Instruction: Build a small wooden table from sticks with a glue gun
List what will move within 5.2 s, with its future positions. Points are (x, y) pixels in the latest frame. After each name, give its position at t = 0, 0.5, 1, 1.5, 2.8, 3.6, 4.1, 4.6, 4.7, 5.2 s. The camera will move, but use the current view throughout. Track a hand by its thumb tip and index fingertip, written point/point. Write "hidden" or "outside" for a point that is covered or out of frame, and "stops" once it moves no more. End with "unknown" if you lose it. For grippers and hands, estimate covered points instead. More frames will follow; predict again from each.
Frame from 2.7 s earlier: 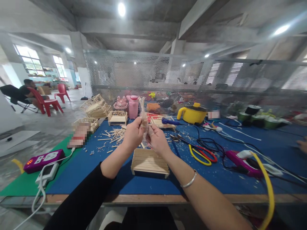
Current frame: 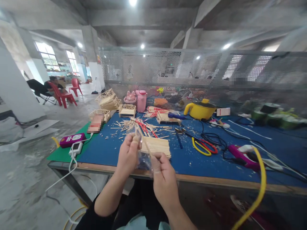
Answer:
clear plastic wrapper: (143, 160) (150, 164) (156, 163) (158, 193) (150, 109) (151, 108) (155, 116) (152, 115) (153, 116) (153, 112)
thin wooden stick: (146, 146) (143, 152) (148, 150) (155, 133) (145, 104) (148, 102) (155, 104) stops
left hand: (138, 136)/(141, 138) (144, 145)/(149, 148) (154, 152)/(160, 154) (162, 143)/(156, 154) (140, 96)/(142, 100) (150, 102)/(151, 107) (154, 106)/(150, 112) (149, 104)/(149, 112) (149, 105)/(149, 112) (149, 106)/(150, 107)
right hand: (153, 156)/(149, 160) (152, 169)/(148, 168) (158, 162)/(152, 161) (156, 113)/(152, 123) (155, 108)/(156, 109) (150, 110)/(151, 112) (160, 100)/(159, 102) (153, 110)/(154, 111) (153, 110)/(154, 112) (157, 103)/(156, 105)

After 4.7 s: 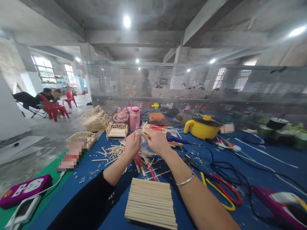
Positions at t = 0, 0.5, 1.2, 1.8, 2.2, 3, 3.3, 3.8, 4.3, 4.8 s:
clear plastic wrapper: (144, 146) (145, 140) (147, 141) (149, 145) (147, 145) (146, 141) (142, 134) (137, 124) (134, 123) (143, 138)
thin wooden stick: (145, 128) (147, 126) (150, 134) (151, 137) (146, 131) (153, 139) (165, 136) (169, 136) (167, 143) (152, 133)
left hand: (139, 130)/(140, 140) (139, 131)/(141, 131) (146, 132)/(146, 135) (146, 133)/(147, 139) (145, 132)/(144, 141) (142, 130)/(141, 135) (128, 123)/(137, 122) (134, 122)/(123, 111) (125, 118)/(122, 114) (144, 131)/(142, 136)
right hand: (145, 137)/(145, 140) (149, 128)/(148, 130) (147, 130)/(146, 130) (148, 132)/(150, 136) (148, 131)/(148, 135) (148, 129)/(148, 129) (158, 119)/(156, 124) (156, 120)/(156, 125) (152, 125)/(154, 127) (148, 126)/(148, 123)

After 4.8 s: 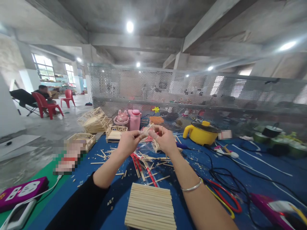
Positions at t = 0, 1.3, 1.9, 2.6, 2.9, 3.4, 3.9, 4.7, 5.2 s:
thin wooden stick: (153, 137) (155, 134) (202, 181) (188, 204) (180, 194) (176, 189) outside (189, 185) (164, 175)
left hand: (146, 135)/(143, 140) (108, 187)/(106, 169) (131, 225)/(131, 207) outside/(163, 213) (165, 227)/outside (150, 215)/(143, 185) (105, 228)/(110, 203) (108, 190)/(104, 199) (121, 193)/(107, 211)
right hand: (150, 130)/(150, 128) (154, 132)/(152, 126) (192, 153)/(176, 158) (205, 161)/(188, 175) (187, 173)/(174, 179) (179, 187)/(175, 191) outside (179, 174)/(173, 170) (155, 151)/(154, 156)

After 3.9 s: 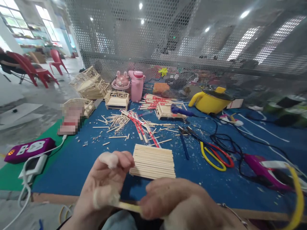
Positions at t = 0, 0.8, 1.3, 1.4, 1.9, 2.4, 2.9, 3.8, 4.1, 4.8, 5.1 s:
thin wooden stick: (132, 208) (199, 148) (168, 138) stops
thin wooden stick: hidden hidden hidden hidden hidden hidden hidden hidden hidden (145, 115) (165, 118)
sticks in a red-printed sleeve: (152, 136) (152, 136) (152, 136) (152, 136) (152, 136) (152, 136) (152, 136) (152, 136) (160, 131) (141, 114) (135, 113)
left hand: (111, 185)/(116, 163) (114, 150)/(111, 156) (127, 152)/(115, 165) (126, 152)/(112, 165) (122, 142)/(122, 125) (130, 181)/(141, 153) (130, 192)/(140, 161) (147, 130)/(146, 130) (141, 120)/(142, 118) (158, 115)/(159, 121) (149, 119)/(145, 125)
right hand: outside (194, 138)/(185, 134) (162, 117)/(161, 121) (166, 118)/(163, 118) (110, 180)/(114, 183) outside/(106, 221) outside/(106, 226) (161, 137)/(166, 142) (159, 131)/(160, 135) (155, 126)/(159, 138) (166, 117)/(161, 118)

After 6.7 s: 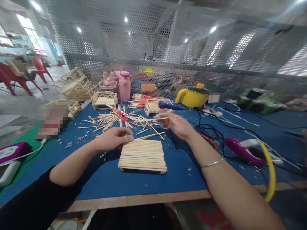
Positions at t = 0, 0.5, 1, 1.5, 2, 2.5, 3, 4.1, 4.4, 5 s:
thin wooden stick: (154, 119) (146, 131) (148, 138) (148, 138) (142, 140) (143, 139) (142, 139) (140, 140) stops
left hand: (136, 136)/(134, 138) (126, 133)/(128, 134) (124, 134)/(124, 131) (127, 140)/(126, 134) (127, 138)/(124, 134) (126, 135)/(125, 130) (130, 134)/(124, 144) (124, 138)/(126, 141) (123, 133)/(122, 142) (125, 139)/(124, 146)
right hand: (167, 110)/(160, 117) (145, 133)/(144, 136) (135, 138)/(131, 143) (135, 138)/(130, 138) (159, 140)/(155, 141) (157, 140)/(156, 143) (157, 140)/(155, 141) (156, 139)/(159, 143) (156, 140)/(159, 143) (157, 141)/(156, 139)

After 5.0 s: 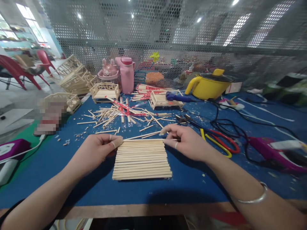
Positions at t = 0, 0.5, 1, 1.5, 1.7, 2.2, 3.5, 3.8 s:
small wooden stick table: (141, 159) (142, 159) (139, 148) (141, 158) (144, 157) (144, 157) (140, 147) (140, 147)
thin wooden stick: (143, 140) (142, 140) (141, 135) (142, 139) (143, 137) (143, 138) (179, 103) (160, 111)
left hand: (125, 139)/(125, 145) (127, 138)/(123, 147) (123, 135)/(127, 137) (127, 140)/(126, 138) (117, 128)/(119, 135) (127, 137)/(122, 145) (125, 134)/(122, 126) (122, 134)/(118, 130)
right hand: (165, 141)/(162, 138) (164, 141)/(160, 143) (162, 140)/(159, 141) (163, 143)/(162, 142) (162, 142)/(162, 142) (163, 143)/(161, 141) (166, 132)/(175, 138) (167, 124)/(172, 134)

